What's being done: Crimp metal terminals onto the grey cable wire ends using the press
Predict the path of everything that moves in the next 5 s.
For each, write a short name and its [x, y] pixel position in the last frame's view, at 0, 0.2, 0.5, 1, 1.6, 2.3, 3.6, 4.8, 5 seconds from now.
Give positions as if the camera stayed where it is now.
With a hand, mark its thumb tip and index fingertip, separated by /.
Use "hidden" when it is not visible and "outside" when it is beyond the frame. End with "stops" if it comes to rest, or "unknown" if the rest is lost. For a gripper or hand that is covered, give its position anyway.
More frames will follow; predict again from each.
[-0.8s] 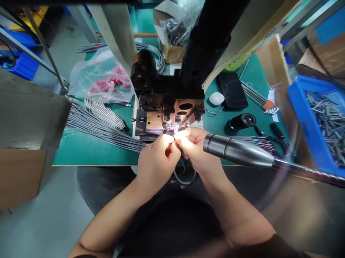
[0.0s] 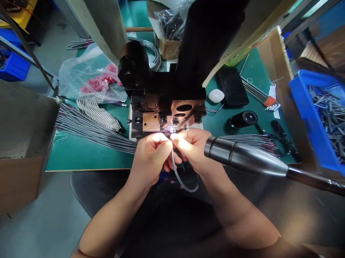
left hand: [170, 146]/[174, 152] [169, 145]/[172, 151] [170, 146]/[174, 151] [174, 143]/[175, 150] [173, 143]/[175, 148] [171, 142]/[171, 150] [172, 141]/[173, 151] stops
right hand: [168, 133]/[178, 150] [169, 135]/[176, 146] [174, 142]/[173, 143] [174, 144]/[174, 146] [174, 140]/[173, 140] [175, 139]/[171, 138] [172, 138]/[171, 140] [174, 137]/[174, 139] [173, 138]/[174, 141]

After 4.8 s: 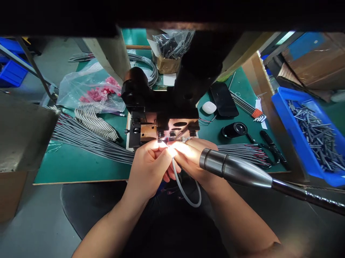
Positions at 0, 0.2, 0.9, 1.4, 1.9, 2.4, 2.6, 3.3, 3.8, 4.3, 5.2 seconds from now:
right hand: [171, 148]/[170, 150] [169, 149]/[171, 151] [171, 149]/[171, 151] [180, 158]/[173, 153] [172, 151]/[172, 154] [171, 152]/[173, 151] [171, 150]/[174, 153] [188, 162]/[182, 162] [188, 165]/[179, 159] stops

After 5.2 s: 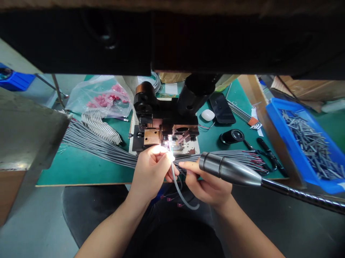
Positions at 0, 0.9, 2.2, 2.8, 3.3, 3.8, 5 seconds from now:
grey cable: [176, 184] [169, 187] hidden hidden hidden hidden hidden
small pink connector: [168, 143] [165, 150] hidden hidden hidden hidden hidden
small pink connector: hidden hidden hidden [161, 171] [168, 149] [167, 147] hidden
left hand: [170, 155]/[173, 164] [168, 159]/[167, 166] [125, 91]/[123, 98] [159, 172]/[164, 168] [156, 166]/[159, 163] [157, 167]/[156, 172] [178, 177]/[185, 171]
right hand: [188, 170]/[180, 164] [170, 199]/[170, 194] [166, 221]/[148, 228] [167, 170]/[159, 167] [171, 152]/[169, 150] [173, 149]/[172, 151] [195, 204]/[192, 196]

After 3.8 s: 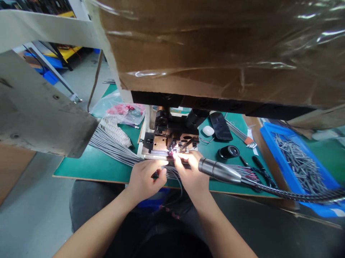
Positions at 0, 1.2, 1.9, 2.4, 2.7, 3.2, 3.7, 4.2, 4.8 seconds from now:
grey cable: hidden hidden hidden [229, 197] [246, 224] [193, 201] [185, 192] [178, 179] [175, 183]
left hand: [162, 169]/[161, 174] [179, 181]/[186, 176] [215, 178]/[219, 179] [221, 181]/[220, 184] [228, 218]/[231, 218] [193, 200]/[190, 195] [187, 184]/[181, 183] [178, 172]/[174, 177] [175, 163]/[175, 171]
right hand: [177, 156]/[176, 157] [192, 209]/[191, 199] [219, 196]/[215, 198] [254, 192]/[242, 184] [277, 217]/[256, 209] [191, 204]/[190, 218] [184, 190]/[177, 199] [180, 182]/[179, 191] [176, 158]/[180, 172]

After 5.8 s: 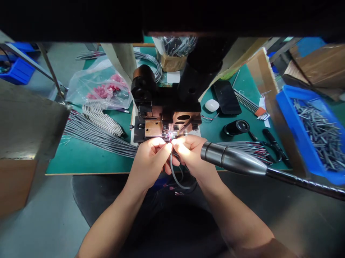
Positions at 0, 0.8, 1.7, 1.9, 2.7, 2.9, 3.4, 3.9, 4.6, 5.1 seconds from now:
grey cable: [172, 171] [173, 171] [175, 171] [177, 171] [177, 170] [177, 170] [177, 171] [177, 172] [171, 184] hidden
small pink connector: [170, 134] [170, 134] [170, 134] [170, 134] [170, 134] [170, 134] [170, 134] [170, 134] [155, 166] hidden
left hand: [172, 144]/[173, 154] [172, 143]/[173, 154] [173, 145]/[174, 152] [173, 143]/[174, 152] [174, 143]/[174, 153] [173, 143]/[174, 152] [173, 143]/[173, 155] [173, 144]/[173, 156] [170, 172]/[164, 179] [118, 101]/[124, 99]
right hand: [171, 140]/[177, 154] [171, 140]/[180, 157] [174, 144]/[170, 145] [174, 144]/[170, 143] [178, 149]/[173, 147] [177, 149]/[171, 141] [193, 163]/[180, 157] [192, 168]/[179, 161] [175, 188]/[180, 196] [167, 206]/[156, 200]

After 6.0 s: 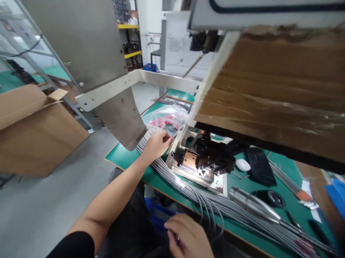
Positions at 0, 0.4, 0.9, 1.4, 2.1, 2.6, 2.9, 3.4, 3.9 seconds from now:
grey cable: hidden hidden hidden hidden hidden [238, 226] [250, 244] [222, 219] [202, 197]
small pink connector: [173, 138] [194, 189] [202, 175] [200, 172] hidden hidden hidden hidden hidden
left hand: [173, 138]/[171, 141] [196, 188]/[191, 194] [193, 183]/[188, 191] [191, 184]/[190, 191] [192, 189]/[183, 195] [199, 205]/[204, 203] [212, 228]/[221, 223] [200, 215]/[209, 209] [202, 194]/[200, 194]
right hand: [174, 230]/[165, 226] [195, 194]/[193, 191] [203, 177]/[203, 178] [202, 174]/[213, 184] [247, 222]/[241, 214] [248, 232]/[247, 233] outside [219, 232]/[223, 242] [199, 204]/[201, 213]

